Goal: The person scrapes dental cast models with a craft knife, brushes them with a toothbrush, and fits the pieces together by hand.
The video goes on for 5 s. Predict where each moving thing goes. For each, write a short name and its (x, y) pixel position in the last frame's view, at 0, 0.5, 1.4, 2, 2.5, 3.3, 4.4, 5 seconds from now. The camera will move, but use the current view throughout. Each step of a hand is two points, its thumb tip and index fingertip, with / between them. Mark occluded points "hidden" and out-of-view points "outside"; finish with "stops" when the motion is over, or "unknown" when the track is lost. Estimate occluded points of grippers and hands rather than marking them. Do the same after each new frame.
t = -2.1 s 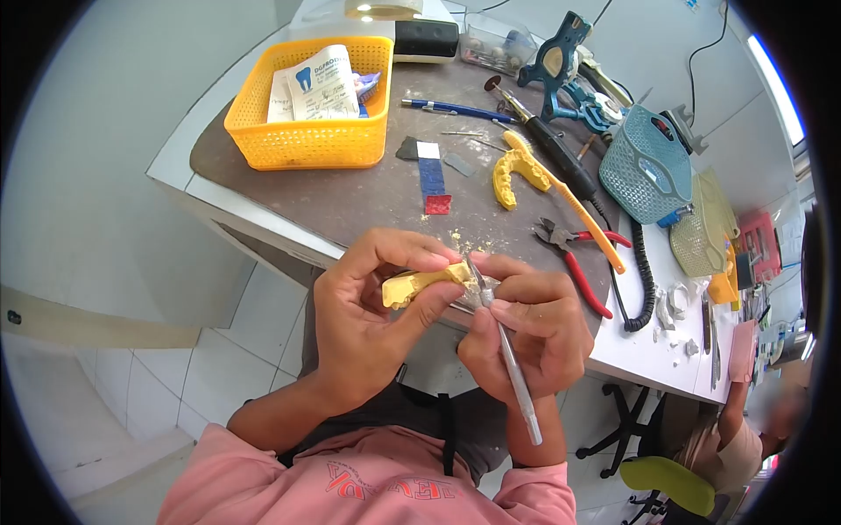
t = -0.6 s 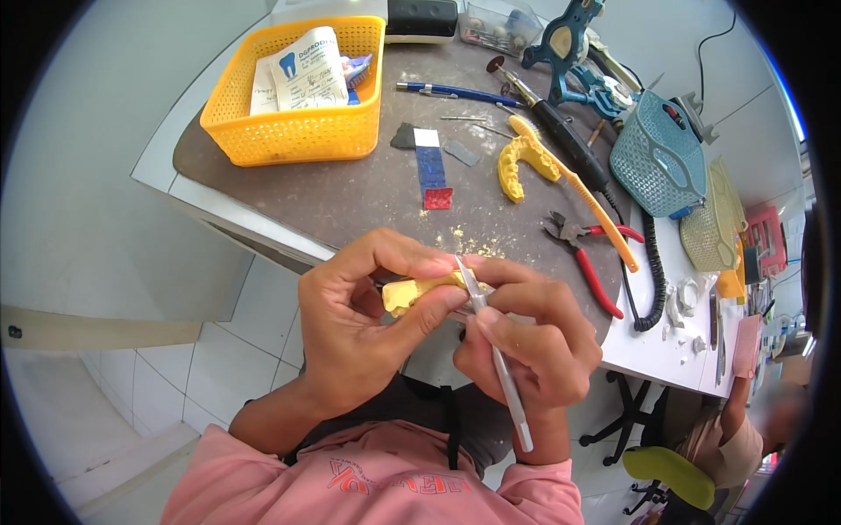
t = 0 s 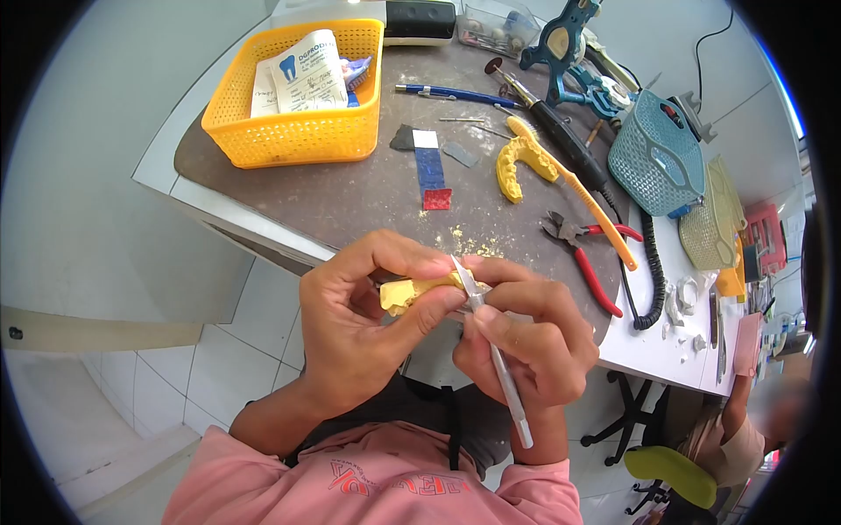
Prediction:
silver craft knife: (495, 352) (496, 364) (507, 358) (511, 361) (662, 212) (459, 67) stops
smaller yellow dental cast: (415, 290) (413, 285) (411, 285) (408, 283) (393, 290) (341, 239) (589, 108) (560, 118)
left hand: (453, 298)/(440, 276) (450, 287)/(436, 267) (451, 289)/(430, 267) (450, 292)/(434, 262) (432, 289)/(439, 272) (382, 254)/(349, 191) (547, 130)/(539, 140) (550, 99)/(562, 89)
right hand: (453, 316)/(482, 315) (459, 317)/(485, 328) (470, 309)/(498, 316) (451, 310)/(462, 271) (613, 185)/(600, 145) (495, 46)/(524, 48) (588, 155)/(608, 120) (567, 173)/(580, 133)

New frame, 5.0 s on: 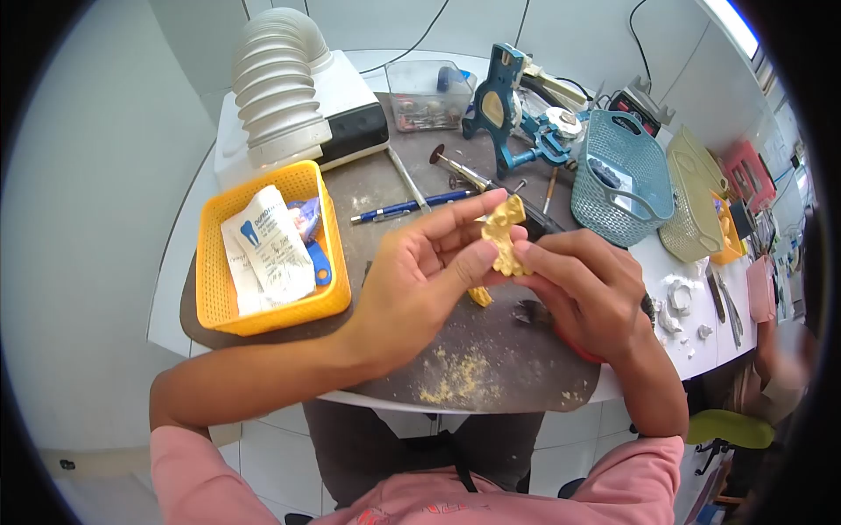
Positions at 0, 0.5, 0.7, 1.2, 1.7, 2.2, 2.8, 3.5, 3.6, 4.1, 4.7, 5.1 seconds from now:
smaller yellow dental cast: (503, 236) (453, 181) (443, 174) (418, 179) (415, 187) (440, 196) (463, 213) (469, 229) (468, 228) (467, 240) (478, 255) (482, 257)
larger yellow dental arch cast: (480, 294) (480, 294) (480, 294) (478, 276) (492, 296) (476, 323) (473, 316) (457, 311) (458, 312) (495, 262) stops
left hand: (487, 234)/(501, 193) (485, 207)/(468, 157) (483, 202)/(466, 152) (427, 191)/(449, 155) (426, 202)/(440, 165) (445, 225)/(459, 175) (466, 255)/(460, 176) (456, 272)/(455, 191) (455, 267)/(454, 192) (457, 271)/(462, 202) (462, 277)/(475, 214) (462, 269)/(475, 216)
right hand: (521, 281)/(524, 249) (519, 279)/(533, 257) (495, 317)/(532, 266) (492, 316)/(512, 240) (519, 305)/(520, 285) (494, 340)/(499, 333) (511, 288)/(537, 282) (472, 358)/(487, 281) (469, 356)/(483, 280) (501, 304)/(517, 229) (495, 302)/(514, 223) (497, 306)/(510, 226)

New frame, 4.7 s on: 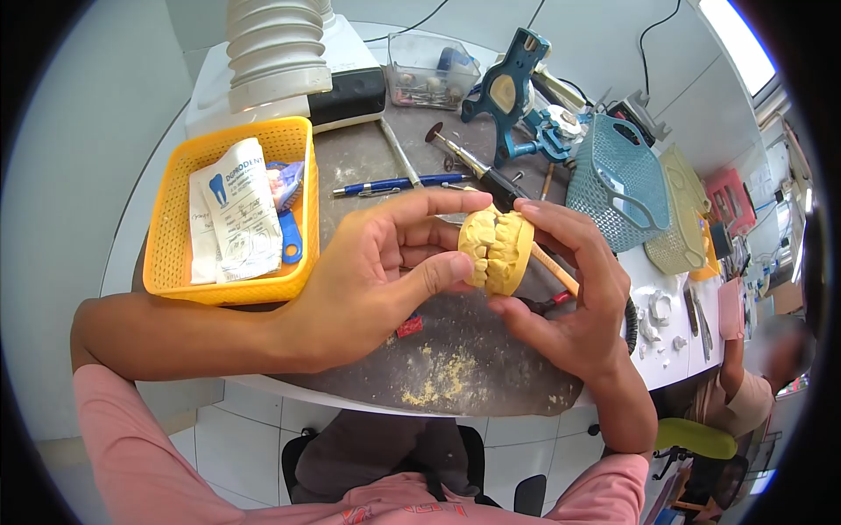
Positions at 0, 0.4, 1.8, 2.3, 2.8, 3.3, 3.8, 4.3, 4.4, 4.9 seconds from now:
silver craft knife: (403, 159) (403, 159) (403, 159) (403, 159) (398, 140) (621, 280) (570, 339) (587, 333) (593, 340) (607, 330)
larger yellow dental arch cast: (510, 252) (509, 255) (521, 278) (461, 291) (442, 278) (465, 277) (473, 272) (477, 283) stops
left hand: (471, 265)/(483, 197) (471, 256)/(482, 199) (501, 337)/(510, 241) (471, 341)/(458, 284) (458, 329)/(448, 269) (469, 317)/(452, 277) (471, 305)/(455, 284) (461, 311)/(457, 284) (447, 308)/(457, 286) (459, 305)/(459, 291)
right hand: (495, 296)/(530, 212) (496, 302)/(527, 214) (492, 295)/(552, 221) (514, 153)/(526, 146) (403, 150)/(445, 145) (563, 206)/(579, 203) (517, 320)/(524, 293) (521, 314)/(539, 292) (525, 321)/(543, 294) (523, 324)/(547, 274)

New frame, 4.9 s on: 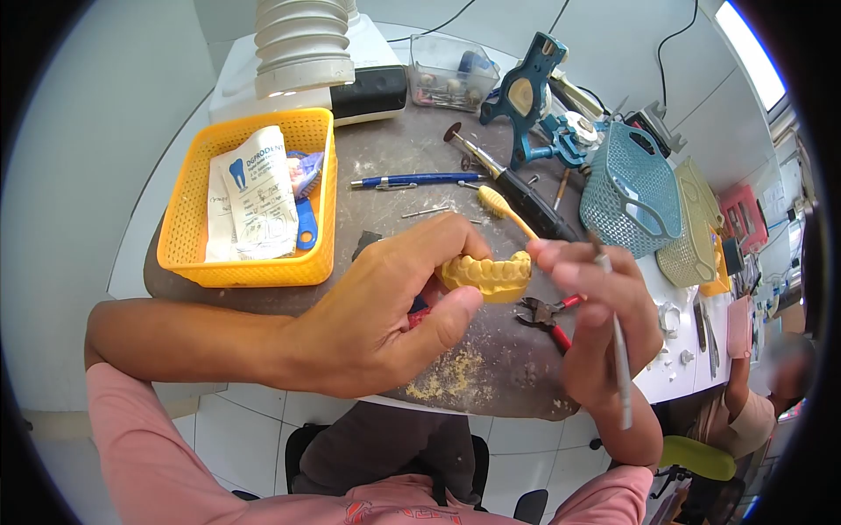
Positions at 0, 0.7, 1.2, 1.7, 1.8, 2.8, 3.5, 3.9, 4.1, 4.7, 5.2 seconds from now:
silver craft knife: (615, 328) (572, 320) (560, 356) (559, 356) (559, 356) (555, 357) (556, 311) (573, 307) (638, 353) (534, 450) (546, 485)
larger yellow dental arch cast: (489, 276) (493, 256) (486, 252) (486, 254) (486, 254) (482, 244) (485, 252) (501, 269) (536, 295) (436, 362) (492, 367)
left hand: (469, 297)/(470, 285) (479, 280)/(487, 209) (479, 288)/(490, 208) (483, 288)/(487, 208) (481, 287)/(487, 207) (478, 255)/(483, 192) (480, 255)/(482, 201) (488, 285)/(482, 248) (509, 353)/(500, 290) (431, 390)/(427, 371) (494, 407)/(495, 333)
right hand: (532, 320)/(557, 270) (494, 300)/(529, 260) (521, 331)/(551, 315) (509, 322)/(543, 314) (510, 320)/(542, 313) (505, 319)/(534, 310) (501, 293)/(520, 244) (524, 284)/(532, 241) (598, 285)/(612, 254) (517, 428)/(527, 432) (518, 453)/(541, 452)

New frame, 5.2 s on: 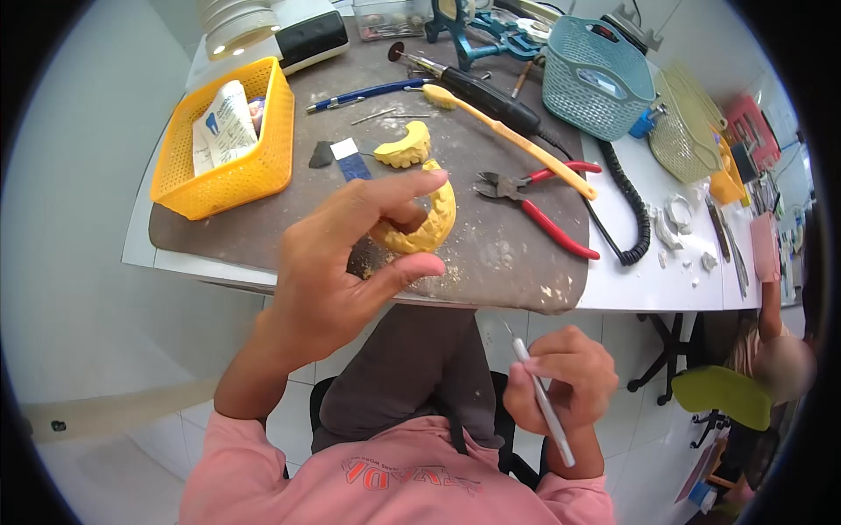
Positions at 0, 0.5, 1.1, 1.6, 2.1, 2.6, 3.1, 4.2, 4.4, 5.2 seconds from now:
silver craft knife: (540, 391) (504, 316) (485, 321) (477, 319) (474, 321) (473, 328) (502, 330) (472, 327) stops
larger yellow dental arch cast: (430, 223) (410, 224) (404, 227) (395, 229) (387, 234) (387, 239) (408, 229) (391, 236) (388, 235) (381, 242)
left hand: (444, 275)/(424, 186) (421, 251)/(434, 188) (410, 246)/(432, 185) (425, 259)/(413, 197) (415, 256)/(405, 204) (400, 256)/(405, 208) (416, 259)/(417, 200) (420, 271)/(400, 211) (419, 272)/(399, 211) (421, 276)/(395, 221)
right hand: (502, 350)/(522, 341) (444, 269)/(472, 260) (429, 275)/(459, 277) (425, 272)/(452, 278) (421, 276)/(447, 283) (422, 278)/(446, 290) (452, 279)/(476, 278) (417, 280)/(447, 287) stops

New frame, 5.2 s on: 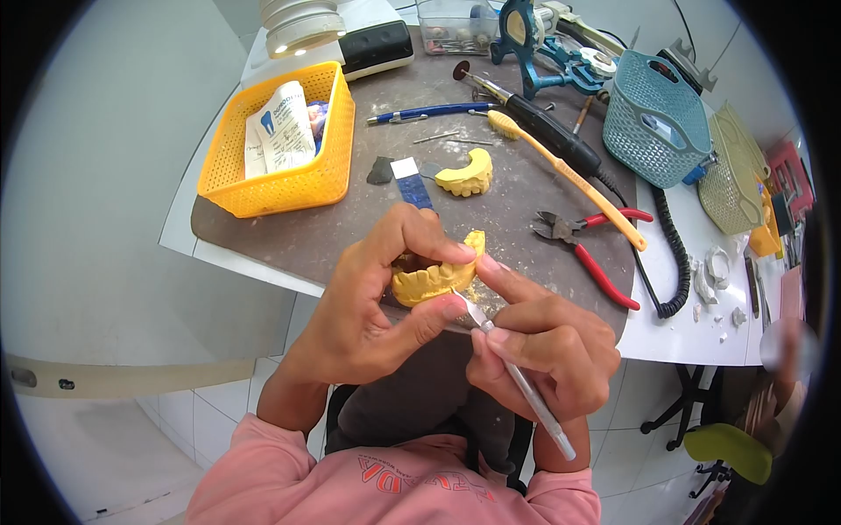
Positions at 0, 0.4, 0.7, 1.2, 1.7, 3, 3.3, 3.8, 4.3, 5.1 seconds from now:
silver craft knife: (518, 374) (519, 376) (517, 374) (562, 375) (527, 376) (520, 371) (520, 372) (520, 373) (570, 361) (592, 84)
larger yellow dental arch cast: (440, 280) (437, 282) (435, 281) (447, 259) (455, 271) (441, 273) (441, 273) (438, 274) (433, 254) (442, 192)
left hand: (476, 319)/(456, 259) (465, 312)/(452, 262) (463, 314)/(451, 265) (475, 302)/(463, 225) (485, 310)/(483, 222) (476, 327)/(471, 236) (479, 326)/(471, 236) (472, 313)/(470, 237) (459, 283)/(462, 217) (401, 184)/(433, 106)
right hand: (469, 323)/(495, 337) (470, 322)/(499, 340) (469, 323)/(501, 339) (511, 317)/(544, 325) (476, 322)/(508, 331) (467, 326)/(496, 333) (468, 323)/(498, 332) (468, 322)/(497, 331) (524, 302)/(558, 310) (623, 128)/(609, 105)

